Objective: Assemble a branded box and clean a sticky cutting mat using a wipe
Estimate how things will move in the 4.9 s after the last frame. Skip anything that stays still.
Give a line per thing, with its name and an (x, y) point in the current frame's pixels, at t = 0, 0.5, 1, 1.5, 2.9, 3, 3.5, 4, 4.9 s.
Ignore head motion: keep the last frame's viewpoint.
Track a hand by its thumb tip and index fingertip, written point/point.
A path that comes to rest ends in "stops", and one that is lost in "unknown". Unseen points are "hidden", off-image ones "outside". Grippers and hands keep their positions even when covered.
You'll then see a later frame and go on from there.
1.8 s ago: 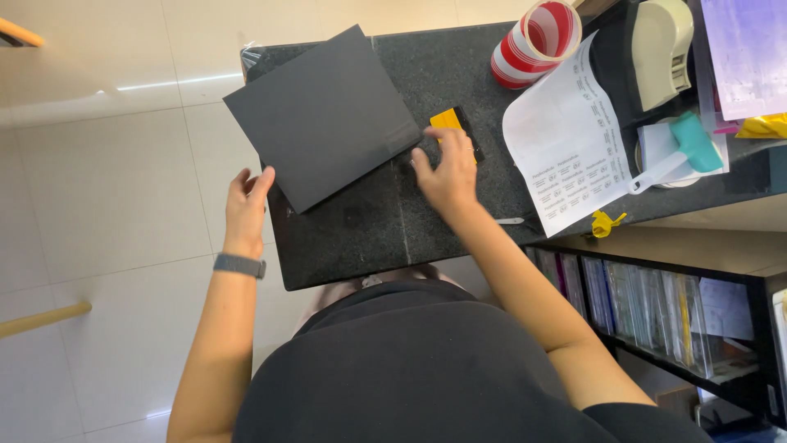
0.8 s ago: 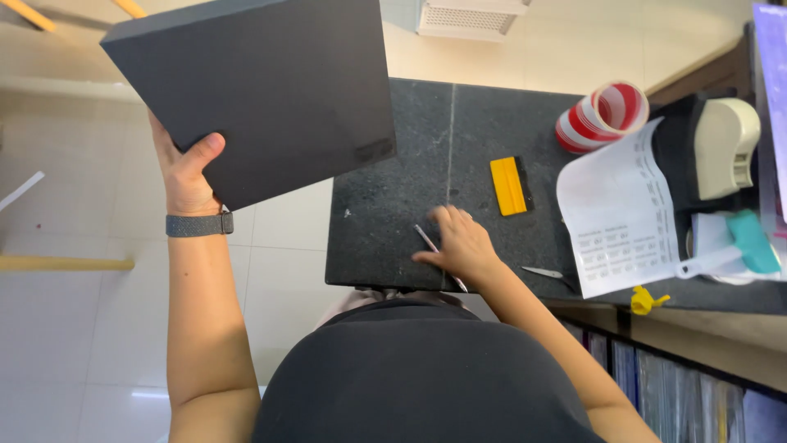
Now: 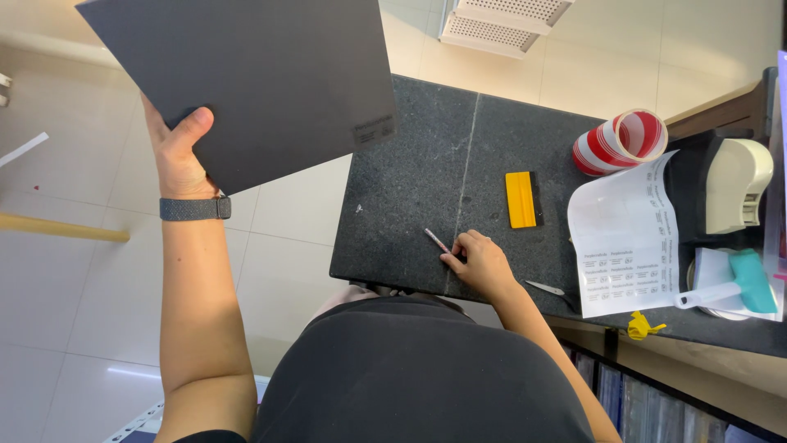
black square box: (252, 80) (266, 83) (272, 82) (279, 86) (313, 90) (345, 106) (416, 159) (425, 165) (432, 152)
pink pen-style weeding tool: (448, 253) (449, 254) (447, 252) (446, 253) (450, 253) (461, 254) (517, 249) (555, 229) (552, 201)
small clear transfer film: (373, 129) (384, 139) (387, 145) (389, 147) (407, 152) (427, 162) (481, 201) (486, 210) (487, 206)
left hand: (209, 108)/(171, 53) (221, 111)/(187, 55) (237, 113)/(173, 45) (238, 117)/(180, 54) (269, 107)/(227, 58) (303, 119)/(277, 85) (390, 155)/(373, 144) (404, 161)/(381, 151) (464, 223)/(471, 176)
right hand: (443, 258)/(457, 258) (444, 259)/(458, 259) (445, 261)/(457, 258) (445, 261)/(456, 258) (446, 257)/(458, 259) (452, 252)/(462, 253) (513, 245)/(520, 235) (559, 224)/(553, 225) (536, 197)/(544, 199)

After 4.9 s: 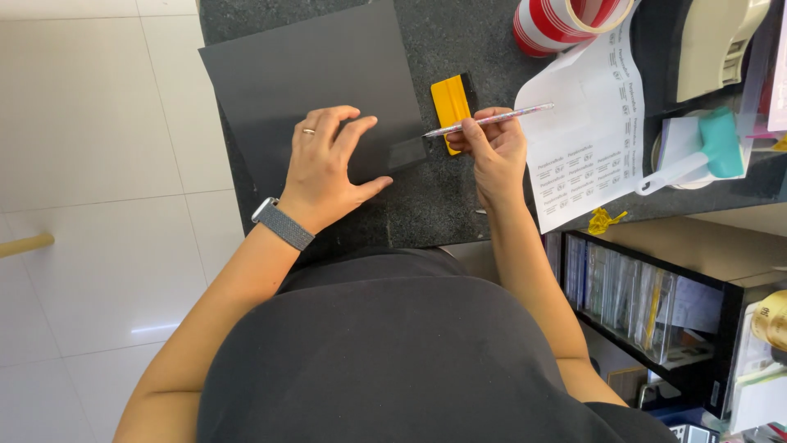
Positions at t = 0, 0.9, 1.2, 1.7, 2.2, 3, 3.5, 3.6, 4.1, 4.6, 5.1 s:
pink pen-style weeding tool: (488, 121) (484, 117) (484, 118) (483, 117) (479, 121) (486, 121) (482, 121) (487, 119) (494, 132) (499, 142) (499, 142)
small clear transfer film: (407, 153) (407, 153) (407, 153) (407, 153) (407, 153) (407, 153) (412, 155) (413, 156) (418, 158) (417, 162) (416, 178)
left hand: (384, 179)/(373, 123) (398, 175)/(413, 135) (400, 175)/(412, 133) (391, 180)/(404, 131) (389, 184)/(401, 132) (400, 177)/(410, 133) (410, 166)/(413, 143) (414, 151)/(412, 143) (420, 145)/(407, 148) (412, 155)/(399, 155) (410, 146)/(417, 112)
right hand: (468, 120)/(479, 117) (468, 117)/(473, 114) (468, 117)/(474, 113) (466, 118)/(473, 114) (463, 122)/(470, 118) (468, 119)/(474, 116) (466, 122)/(472, 117) (471, 119)/(477, 115) (483, 158)/(494, 137) (425, 176)/(440, 165) (426, 178)/(432, 183)

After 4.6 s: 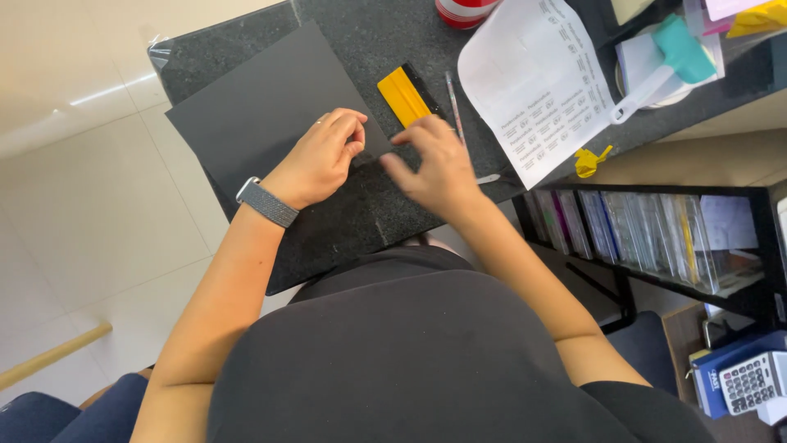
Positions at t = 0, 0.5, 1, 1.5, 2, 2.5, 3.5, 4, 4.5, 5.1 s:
roll of white labels: hidden hidden hidden hidden outside outside (529, 147) (564, 125) (605, 120) (608, 139)
left hand: (368, 143)/(356, 147) (355, 132)/(358, 103) (361, 142)/(357, 110) (416, 148)/(405, 97) (674, 116)/(679, 98) (753, 123)/(763, 26) (536, 168)/(526, 118) (569, 144)/(557, 101) (599, 138)/(587, 101) (597, 167)/(587, 119)
right hand: (386, 159)/(396, 145) (385, 159)/(392, 162) (592, 159)/(590, 175) (603, 158)/(612, 175) outside outside (541, 156)/(547, 135) (579, 132)/(589, 114) (634, 113)/(638, 99) (632, 120)/(630, 120)

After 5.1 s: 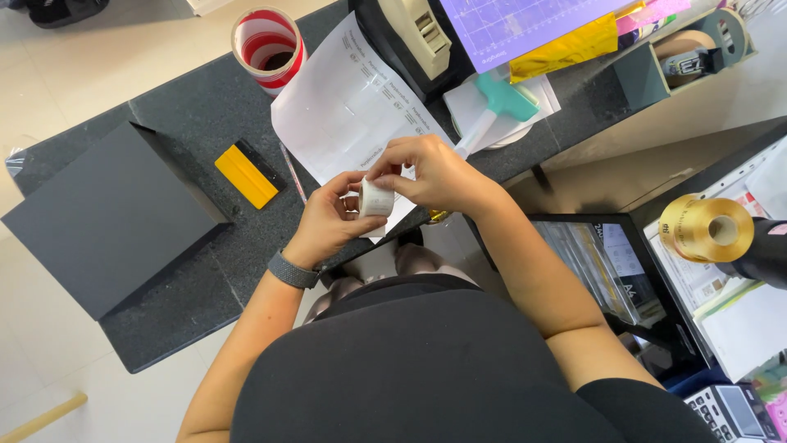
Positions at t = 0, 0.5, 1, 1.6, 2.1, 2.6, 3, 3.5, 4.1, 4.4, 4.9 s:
roll of white labels: (376, 198) (391, 216) (578, 145) (608, 103) stops
small white label sticker: hidden (401, 204) (653, 183) (591, 144) (305, 192) (221, 221) (205, 223) (216, 219) stops
left hand: (388, 222)/(376, 176) (397, 233)/(389, 195) (557, 153)/(587, 136) (523, 145)/(548, 130) (264, 198)/(269, 199) (192, 230)/(193, 229) (183, 229)/(184, 231) (194, 223)/(198, 226) stops
right hand: (376, 182)/(373, 182) (401, 204)/(403, 200) (673, 186)/(676, 185) (611, 173)/(606, 146) (333, 216)/(312, 188) (247, 242)/(228, 217) (243, 239)/(229, 209) (272, 221)/(262, 197) (266, 220)/(252, 196) (253, 232)/(221, 216) (251, 236)/(215, 224)

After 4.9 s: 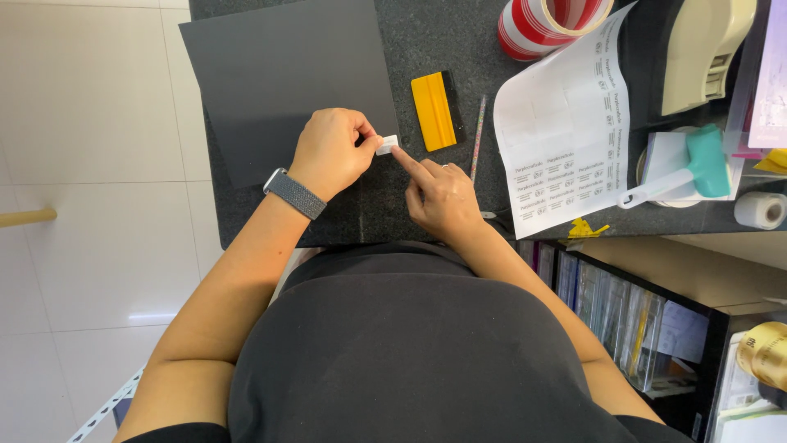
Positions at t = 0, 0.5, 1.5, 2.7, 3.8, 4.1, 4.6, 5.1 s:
black square box: (290, 89) (290, 89) (290, 89) (307, 89) (309, 90) (309, 90) (305, 89) (298, 87)
left hand: (371, 138)/(372, 145) (380, 141)/(370, 144) (338, 146)/(338, 133) (214, 145)/(209, 128) (228, 159)/(220, 139) (230, 158)/(222, 141) (228, 159)/(221, 151) (251, 168)/(216, 142)
right hand: (417, 179)/(393, 151) (418, 184)/(393, 149) (417, 174)/(406, 135) (225, 252)/(206, 231) (252, 177)/(244, 170) (255, 182)/(244, 173) (249, 221)/(268, 218) (464, 172)/(479, 171)

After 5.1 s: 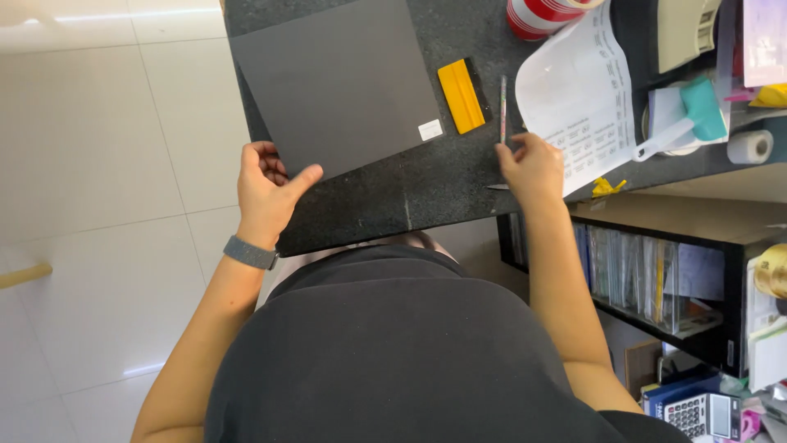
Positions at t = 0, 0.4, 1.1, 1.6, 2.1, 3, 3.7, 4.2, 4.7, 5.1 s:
pink pen-style weeding tool: (503, 118) (467, 137) (369, 157) (367, 161) (368, 160) (365, 160) (365, 158) (370, 154) (498, 101) (495, 104)
left hand: (316, 167)/(277, 148) (305, 176)/(280, 155) (305, 178)/(286, 160) (305, 179)/(286, 160) (306, 178)/(286, 162) (307, 178)/(286, 161) (307, 178)/(288, 162) (306, 177)/(284, 160) (263, 153)/(250, 140) (235, 119)/(243, 113)
right hand: (500, 148)/(512, 145) (428, 140)/(437, 141) (333, 162)/(332, 155) (334, 164)/(330, 158) (335, 163)/(334, 157) (333, 161)/(330, 160) (333, 161)/(328, 159) (336, 155)/(336, 153) (504, 124)/(507, 114) (299, 285)/(265, 275)

